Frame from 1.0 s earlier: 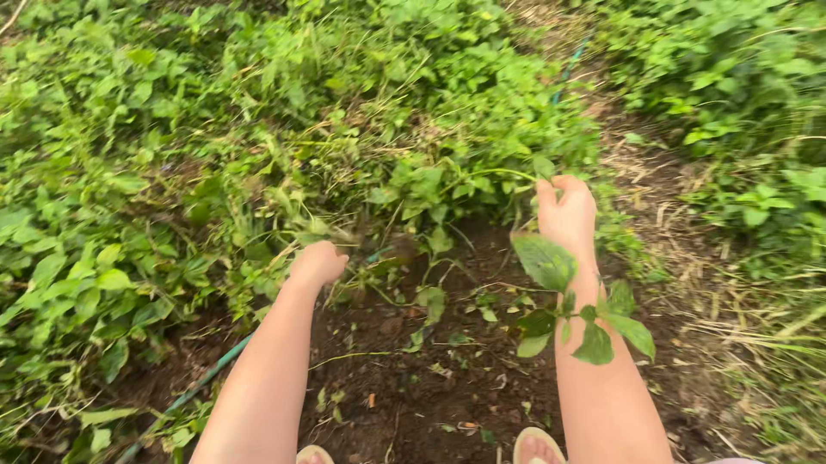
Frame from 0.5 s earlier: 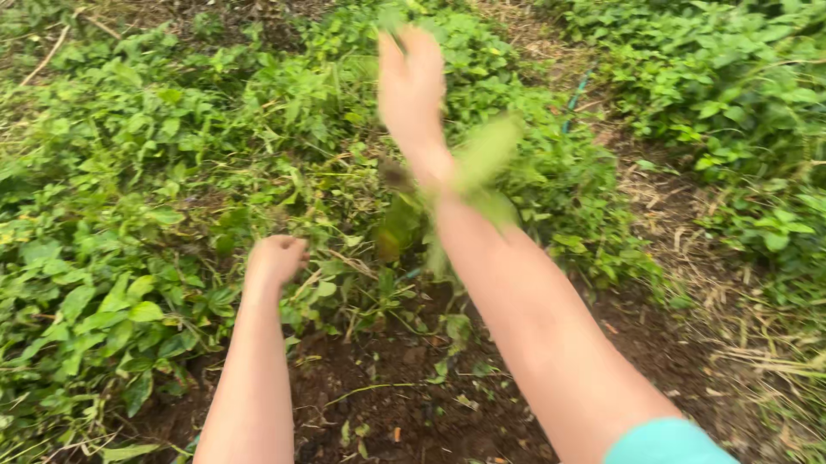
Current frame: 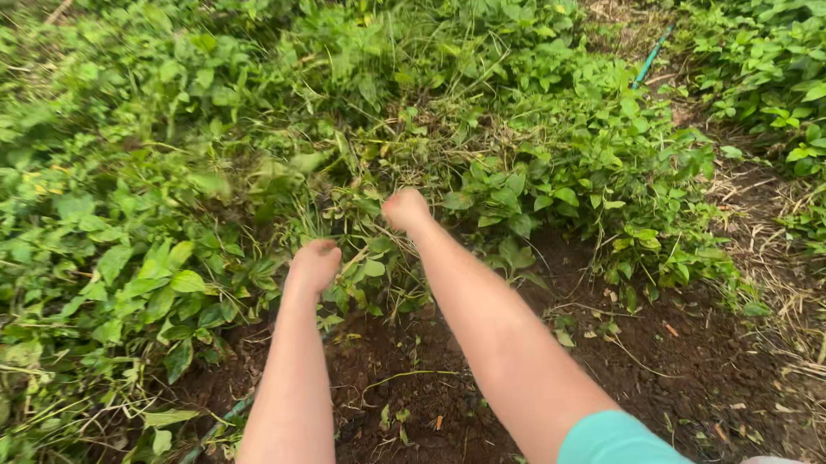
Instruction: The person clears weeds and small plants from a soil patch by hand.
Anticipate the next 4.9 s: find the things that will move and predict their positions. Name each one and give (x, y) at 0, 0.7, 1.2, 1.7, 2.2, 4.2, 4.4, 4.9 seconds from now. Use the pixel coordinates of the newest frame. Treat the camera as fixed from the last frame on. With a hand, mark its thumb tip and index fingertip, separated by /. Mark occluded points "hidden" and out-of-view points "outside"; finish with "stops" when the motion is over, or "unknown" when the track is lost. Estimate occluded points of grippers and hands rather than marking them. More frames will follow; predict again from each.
bunch of thin weed stems: (311, 222) (310, 224) (307, 226) (310, 226) (323, 233) hidden hidden hidden
trailing vine with pale leaves: (515, 260) (515, 260) (492, 230) (481, 299) (488, 291) hidden hidden hidden
tangled leafy weed clump: hidden hidden hidden hidden hidden (384, 259) (394, 262) (356, 252)
left hand: (339, 251)/(334, 247) (334, 251)/(306, 247) (318, 251)/(296, 256) (324, 247)/(301, 250) (341, 252)/(330, 262) (285, 167)/(278, 172) (371, 253)/(375, 251) (330, 260)/(332, 249)
right hand: (392, 213)/(396, 217) (380, 281)/(388, 281) (376, 274)/(377, 277) (374, 268)/(374, 274) (378, 265)/(380, 275) (299, 66)/(316, 65) (392, 246)/(390, 240) (394, 297)/(402, 267)

